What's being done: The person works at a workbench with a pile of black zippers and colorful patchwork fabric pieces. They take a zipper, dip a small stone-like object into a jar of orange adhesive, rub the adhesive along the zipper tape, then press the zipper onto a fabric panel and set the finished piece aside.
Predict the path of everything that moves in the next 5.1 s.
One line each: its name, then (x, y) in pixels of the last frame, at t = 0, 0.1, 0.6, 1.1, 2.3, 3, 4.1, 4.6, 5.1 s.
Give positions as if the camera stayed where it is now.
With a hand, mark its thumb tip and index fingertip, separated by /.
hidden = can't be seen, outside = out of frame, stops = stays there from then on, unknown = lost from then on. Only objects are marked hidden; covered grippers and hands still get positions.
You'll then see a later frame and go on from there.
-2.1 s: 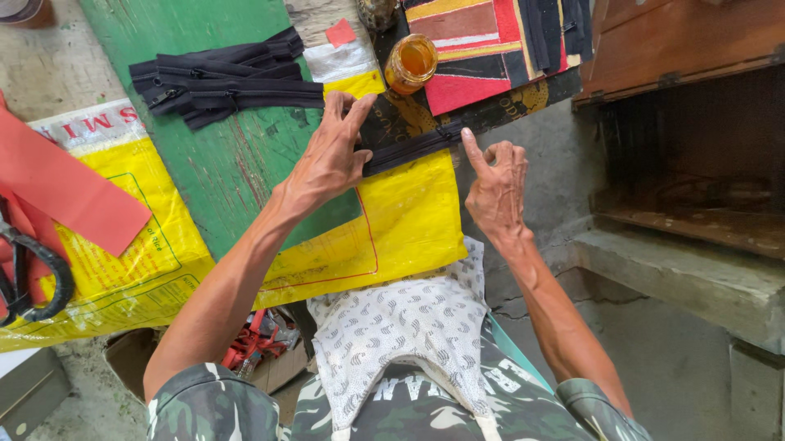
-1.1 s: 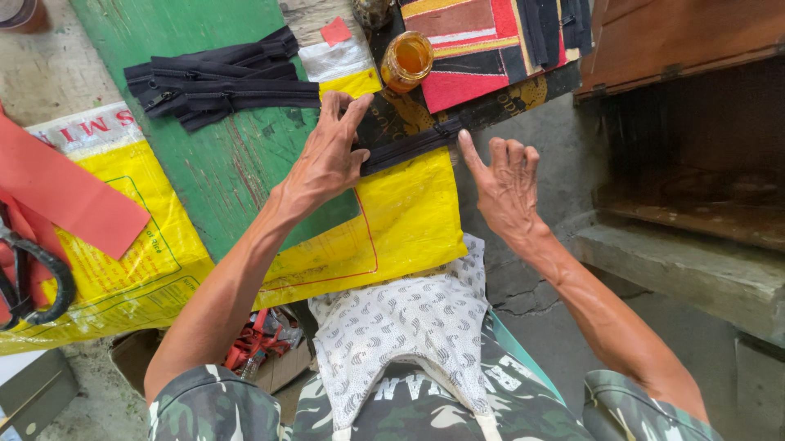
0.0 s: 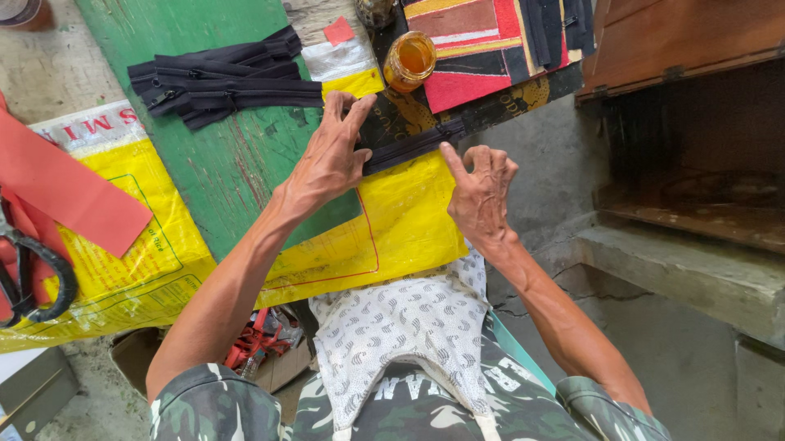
black zipper: (411, 147) (412, 145) (411, 146) (412, 146) (413, 146) (405, 148) (519, 60) outside outside
left hand: (365, 159)/(374, 97) (365, 159)/(372, 98) (365, 159)/(372, 96) (365, 158)/(373, 95) (365, 156)/(372, 94) (364, 157)/(370, 97) (335, 150)/(337, 111) (355, 172)/(348, 142) (361, 178)/(363, 153)
right hand: (465, 177)/(441, 148) (467, 180)/(446, 146) (457, 186)/(436, 147) (441, 191)/(418, 158) (403, 209)/(374, 167) (446, 139)/(458, 87) (546, 73)/(576, 36) outside outside

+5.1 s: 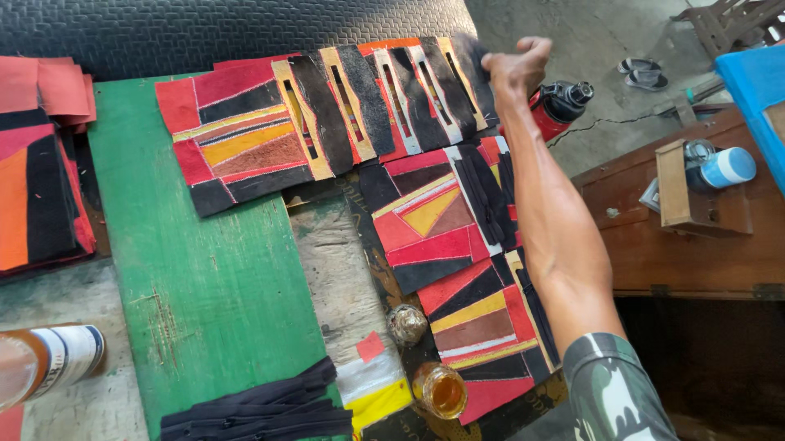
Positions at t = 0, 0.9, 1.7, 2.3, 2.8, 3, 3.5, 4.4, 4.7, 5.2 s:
black zipper: hidden hidden (292, 414) outside outside outside outside outside outside outside
left hand: outside/(385, 415) outside (296, 390)/(303, 370) outside/(374, 431) outside (472, 434)/outside (465, 434)/outside outside outside outside
right hand: (483, 48)/(528, 30) (478, 96)/(483, 55) (351, 392)/(343, 351) outside/(428, 376) (548, 438)/(561, 405) outside/(552, 430) outside/(541, 426) outside/(520, 416) (499, 439)/(521, 414) (475, 428)/(522, 406)

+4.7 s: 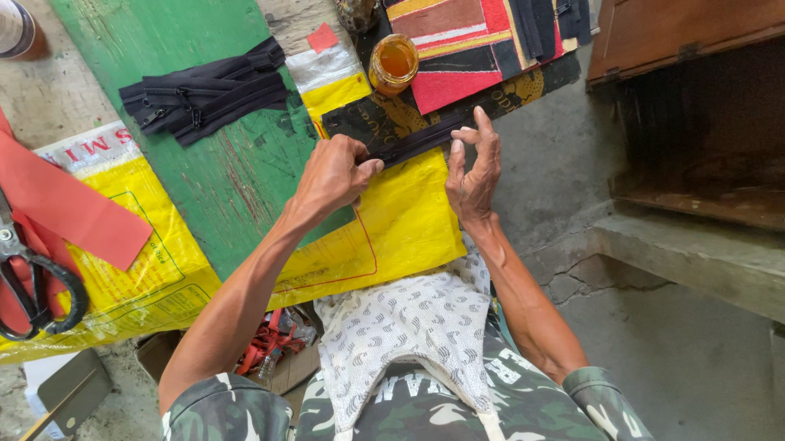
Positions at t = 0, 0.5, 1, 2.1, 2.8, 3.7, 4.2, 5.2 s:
black zipper: (418, 140) (411, 144) (407, 145) (399, 155) (391, 152) (377, 129) stops
small mottled stone-like object: (357, 12) (357, 12) (357, 12) (357, 12) (357, 12) outside (410, 98) (385, 97)
left hand: (380, 163)/(367, 175) (377, 164)/(362, 177) (376, 162)/(361, 174) (390, 157)/(367, 128) (367, 149)/(353, 120) (375, 23)/outside (410, 125)/(413, 73) (385, 117)/(373, 60)
right hand: (458, 143)/(479, 109) (437, 137)/(480, 102) (409, 149)/(467, 106) (377, 171)/(425, 109) (375, 171)/(426, 114) (515, 63)/(446, 38) (428, 148)/(409, 91) (406, 125)/(422, 103)

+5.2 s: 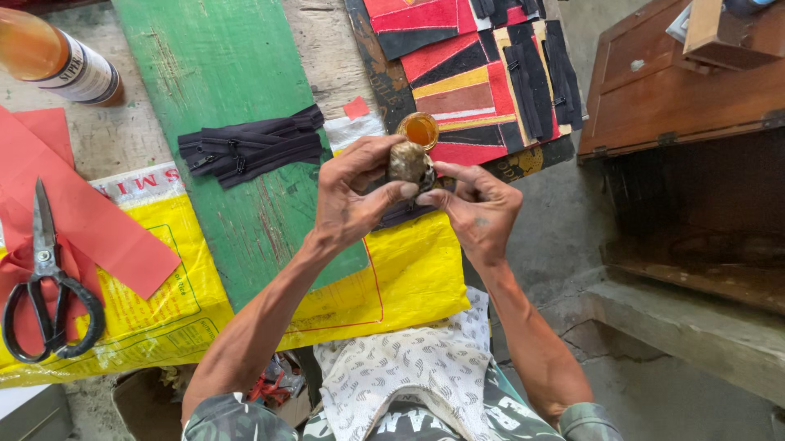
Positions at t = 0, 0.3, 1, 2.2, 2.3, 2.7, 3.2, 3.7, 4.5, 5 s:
small mottled stone-like object: (410, 167) (372, 71) (437, 138) (473, 174) (472, 181) (427, 150) (423, 128) (442, 192) (389, 89) (389, 89)
left hand: (411, 185)/(405, 138) (385, 88)/(367, 37) (440, 159)/(441, 112) (477, 202)/(461, 151) (470, 204)/(468, 157) (440, 181)/(443, 130) (431, 155)/(429, 104) (436, 198)/(444, 159) (373, 78)/(376, 34) (331, 125)/(333, 133)
right hand: (426, 191)/(441, 174) (443, 173)/(478, 124) (437, 160)/(451, 132) (483, 128)/(498, 82) (476, 128)/(498, 84) (480, 128)/(528, 78) (473, 131)/(509, 79) (500, 114)/(543, 58) (449, 153)/(424, 141) (470, 156)/(442, 135)

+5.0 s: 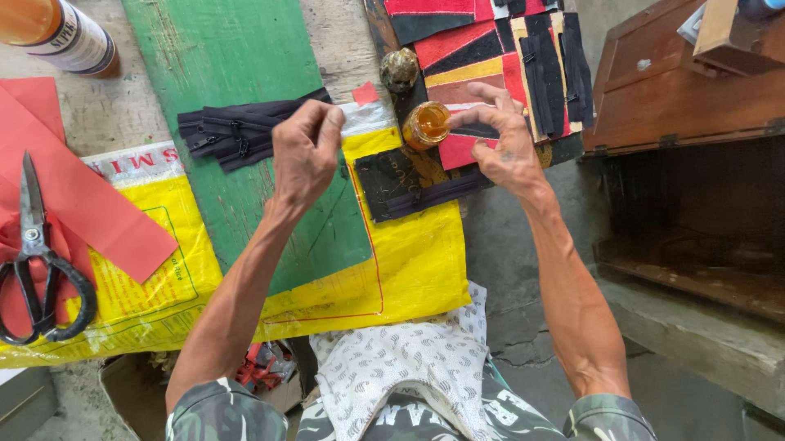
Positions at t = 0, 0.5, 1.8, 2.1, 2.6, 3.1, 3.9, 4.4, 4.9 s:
left hand: (338, 112)/(340, 120) (346, 155)/(352, 134) (397, 193)/(390, 175) (395, 194)/(390, 175) (396, 192)/(390, 173) (394, 196)/(386, 174) stops
right hand: (479, 150)/(452, 128) (478, 154)/(445, 130) (458, 245)/(477, 190) (458, 246)/(471, 193) (448, 255)/(442, 201) (435, 251)/(420, 210) (422, 261)/(402, 217) stops

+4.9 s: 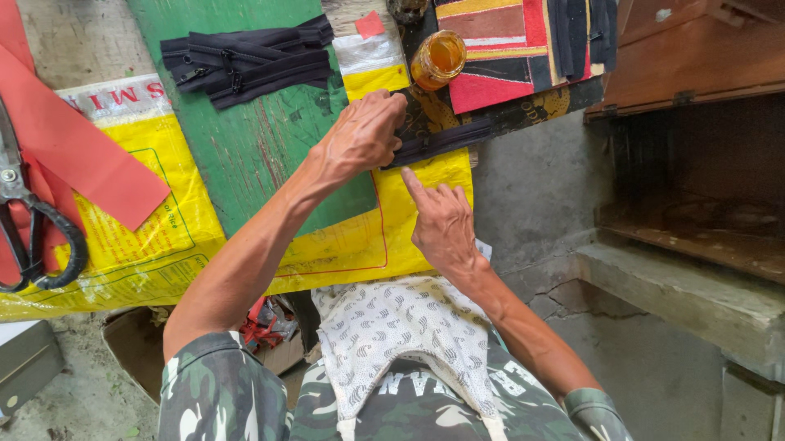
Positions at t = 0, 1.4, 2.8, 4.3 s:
right hand: (424, 209)/(404, 163) (504, 59)/(483, 69) (508, 170)/(488, 134) (486, 179)/(465, 144)

